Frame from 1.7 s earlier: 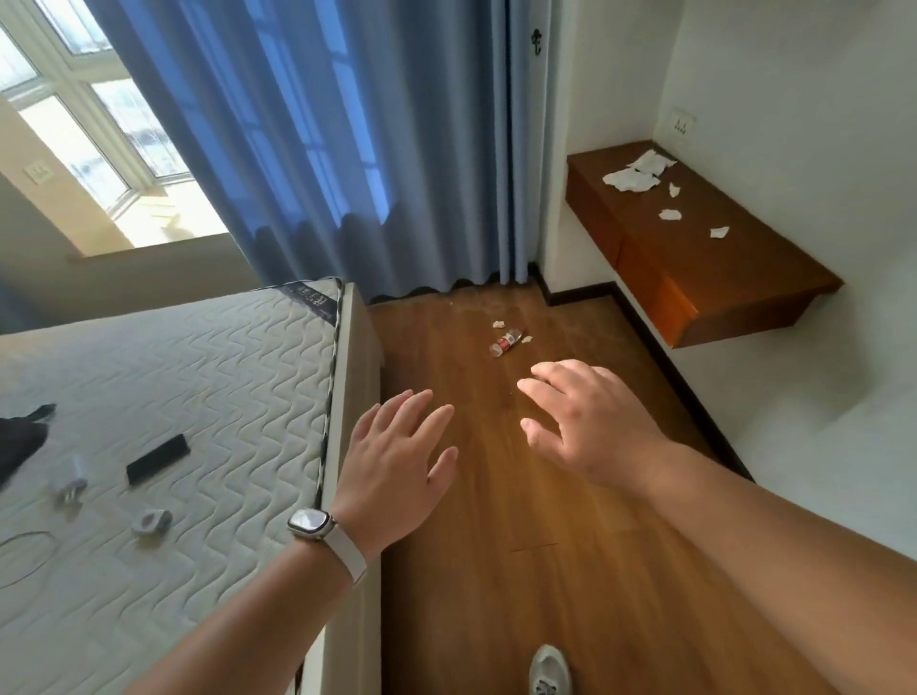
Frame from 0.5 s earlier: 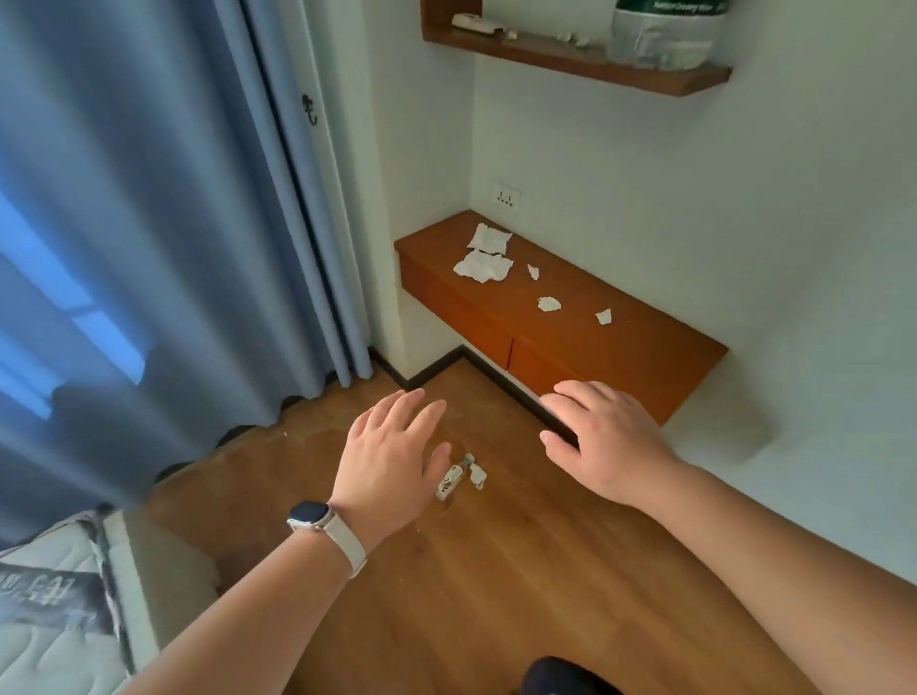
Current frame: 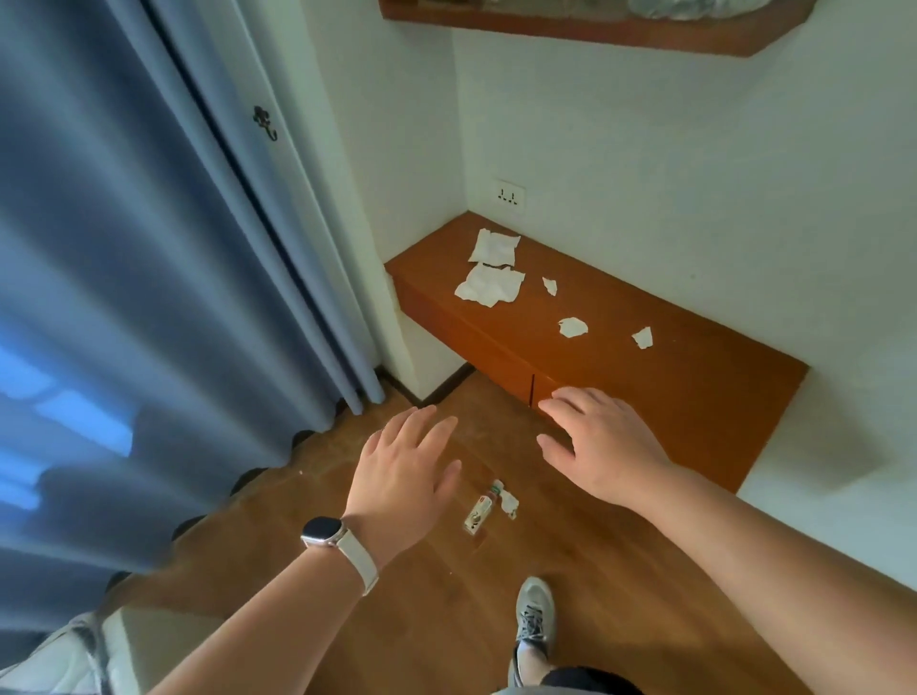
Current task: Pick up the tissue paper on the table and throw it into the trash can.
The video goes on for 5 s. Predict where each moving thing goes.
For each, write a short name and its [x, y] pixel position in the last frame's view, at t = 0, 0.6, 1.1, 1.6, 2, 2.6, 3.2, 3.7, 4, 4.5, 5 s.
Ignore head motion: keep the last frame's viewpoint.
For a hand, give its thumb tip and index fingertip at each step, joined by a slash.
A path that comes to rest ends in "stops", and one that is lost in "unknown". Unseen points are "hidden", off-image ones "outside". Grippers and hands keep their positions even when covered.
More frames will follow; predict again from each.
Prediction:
large white tissue: [490, 285] [490, 285] [490, 285] [490, 285] [499, 286] [500, 281] [484, 268] [517, 276] [556, 295] [702, 442] outside
small crumpled tissue scrap: [550, 287] [550, 287] [550, 287] [550, 287] [550, 287] [550, 283] [543, 287] [560, 293] [603, 327] [770, 523] outside
small pointed tissue scrap: [643, 338] [643, 338] [643, 338] [643, 338] [627, 329] hidden hidden hidden hidden hidden hidden
left hand: [456, 455]/[453, 412] [512, 332]/[509, 307] [505, 300]/[508, 285] [496, 283]/[501, 272] [503, 295]/[501, 282] [498, 275]/[499, 275] [481, 263]/[482, 263] [512, 270]/[517, 272] [549, 289]/[548, 294] [701, 433]/[708, 431] outside
right hand: [539, 431]/[538, 398] [583, 332]/[587, 319] [604, 337]/[617, 330] [630, 340]/[643, 337] [626, 326]/[631, 326] [552, 275]/[554, 278] [537, 280]/[541, 281] [554, 282]/[554, 286] [594, 315]/[593, 322] [758, 508]/[758, 517] outside

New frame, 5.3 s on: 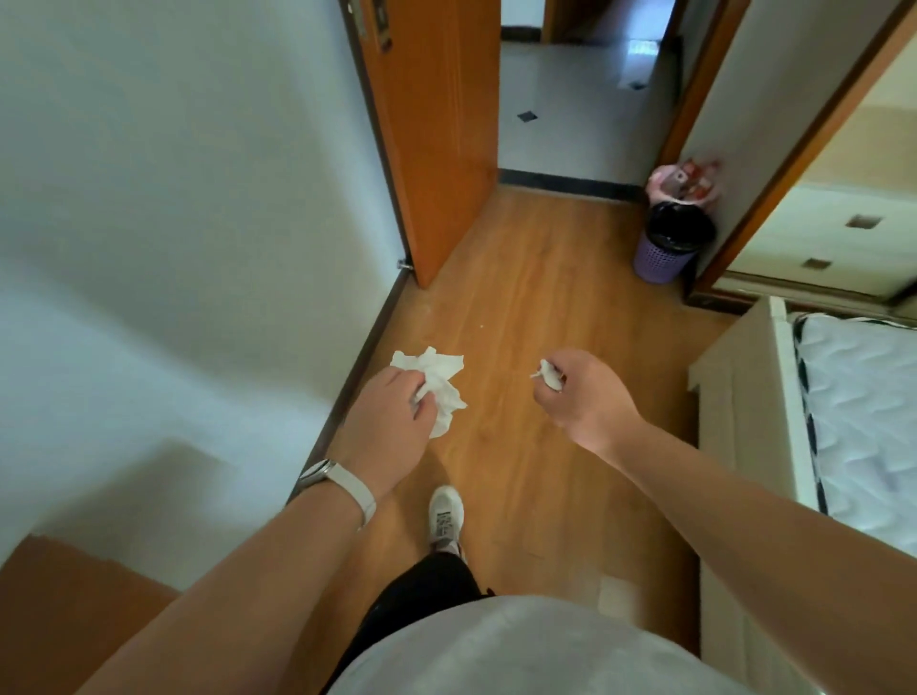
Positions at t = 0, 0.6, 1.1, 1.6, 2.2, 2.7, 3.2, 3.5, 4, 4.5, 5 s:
large white tissue: [434, 384] [502, 217] [559, 181] [610, 144] [664, 104] [681, 106] [676, 143] [669, 194] [663, 238] [675, 245] [675, 245]
small crumpled tissue scrap: [549, 374] [615, 203] [680, 152] [726, 127] [785, 96] [787, 89] [747, 118] [722, 170] [691, 226] hidden hidden
left hand: [428, 389]/[425, 394] [494, 197]/[492, 202] [553, 156]/[545, 156] [617, 111]/[615, 111] [682, 59]/[678, 65] [695, 57]/[692, 62] [688, 100]/[684, 98] [681, 158]/[682, 149] [674, 207]/[674, 207] [678, 181]/[684, 179] [700, 118]/[707, 116]
right hand: [541, 379]/[554, 394] [600, 201]/[603, 203] [666, 144]/[669, 154] [717, 120]/[718, 126] [777, 84]/[780, 88] [779, 80]/[778, 83] [741, 111]/[740, 113] [718, 166]/[720, 164] [691, 221]/[694, 223] [706, 189]/[711, 195] [737, 115]/[747, 122]

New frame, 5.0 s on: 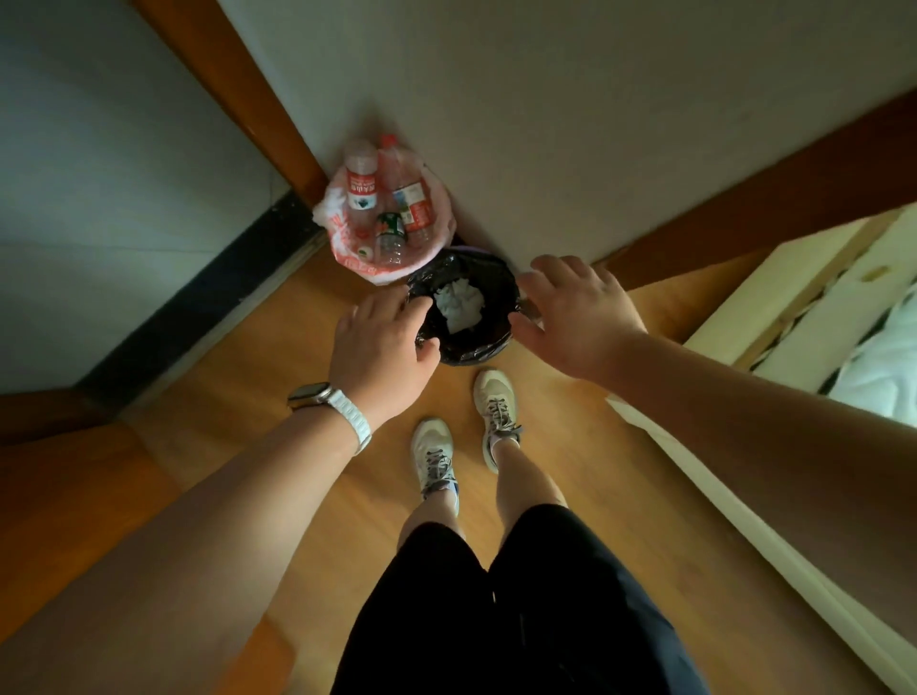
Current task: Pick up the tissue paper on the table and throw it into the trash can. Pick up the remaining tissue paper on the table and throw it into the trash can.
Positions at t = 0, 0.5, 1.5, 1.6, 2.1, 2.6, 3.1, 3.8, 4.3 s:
left hand: [428, 344]/[422, 307] [556, 456]/[561, 371] outside outside outside outside outside outside outside
right hand: [515, 317]/[524, 280] [698, 500]/[723, 422] outside outside outside outside outside outside outside

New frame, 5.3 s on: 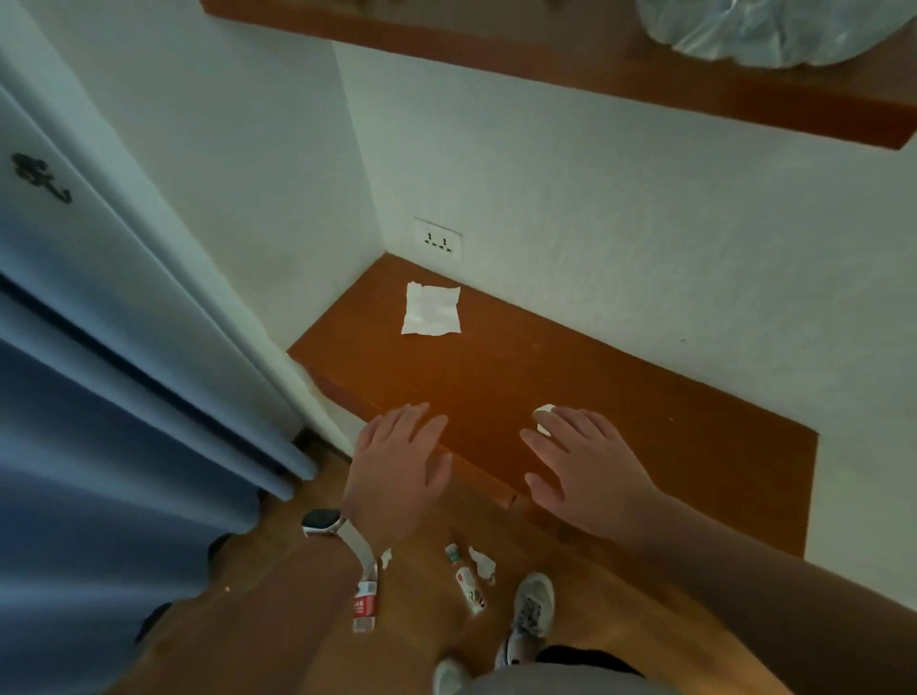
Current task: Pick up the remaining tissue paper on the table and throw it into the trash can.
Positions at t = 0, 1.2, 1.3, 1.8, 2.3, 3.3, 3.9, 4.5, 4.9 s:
square white tissue: [431, 310] [431, 310] [431, 310] [438, 303] [454, 326] [839, 670] outside outside hidden
roundish white tissue scrap: [543, 417] [543, 417] [543, 417] [535, 418] [523, 426] outside outside outside hidden
left hand: [452, 449]/[445, 414] [485, 349]/[478, 329] [472, 342]/[464, 325] [433, 322]/[430, 304] [443, 329]/[448, 330] [822, 668]/[828, 665] outside outside outside
right hand: [528, 474]/[529, 441] [559, 417]/[560, 393] [549, 415]/[554, 391] [531, 415]/[536, 408] [519, 420]/[524, 420] outside outside outside unknown

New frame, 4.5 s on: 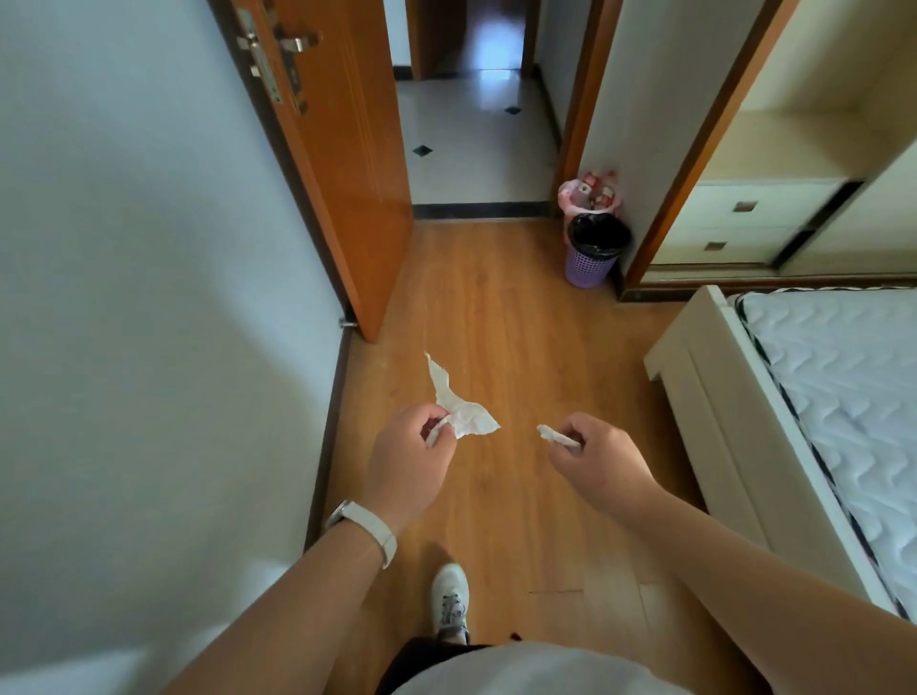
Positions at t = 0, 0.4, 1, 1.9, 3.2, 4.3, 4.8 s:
square white tissue: [457, 407] [462, 317] [566, 207] [595, 144] [607, 132] [585, 252] [590, 255]
roundish white tissue scrap: [557, 437] [551, 338] [647, 208] [663, 132] [657, 108] [608, 226] hidden
left hand: [451, 420]/[454, 417] [452, 318]/[454, 318] [575, 190]/[573, 192] [597, 114]/[597, 116] [616, 89]/[617, 89] [588, 215]/[588, 218] [594, 198]/[595, 201]
right hand: [556, 445]/[556, 452] [551, 344]/[550, 347] [645, 209]/[644, 209] [661, 131]/[659, 130] [656, 110]/[656, 108] [608, 226]/[607, 228] [611, 211]/[616, 218]

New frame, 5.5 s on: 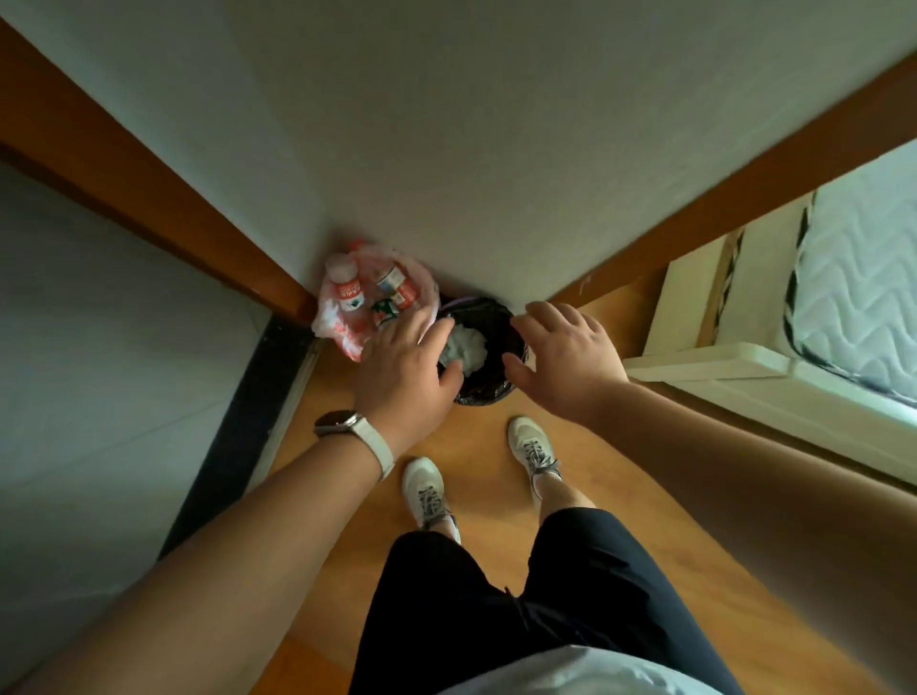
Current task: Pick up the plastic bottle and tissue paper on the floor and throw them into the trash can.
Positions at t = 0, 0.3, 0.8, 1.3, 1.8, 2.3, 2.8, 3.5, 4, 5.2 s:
left hand: [453, 362]/[444, 326] [487, 375]/[479, 323] [764, 442]/[762, 365] outside outside outside outside outside outside outside
right hand: [506, 357]/[517, 325] [552, 391]/[569, 345] outside outside outside outside outside outside outside outside

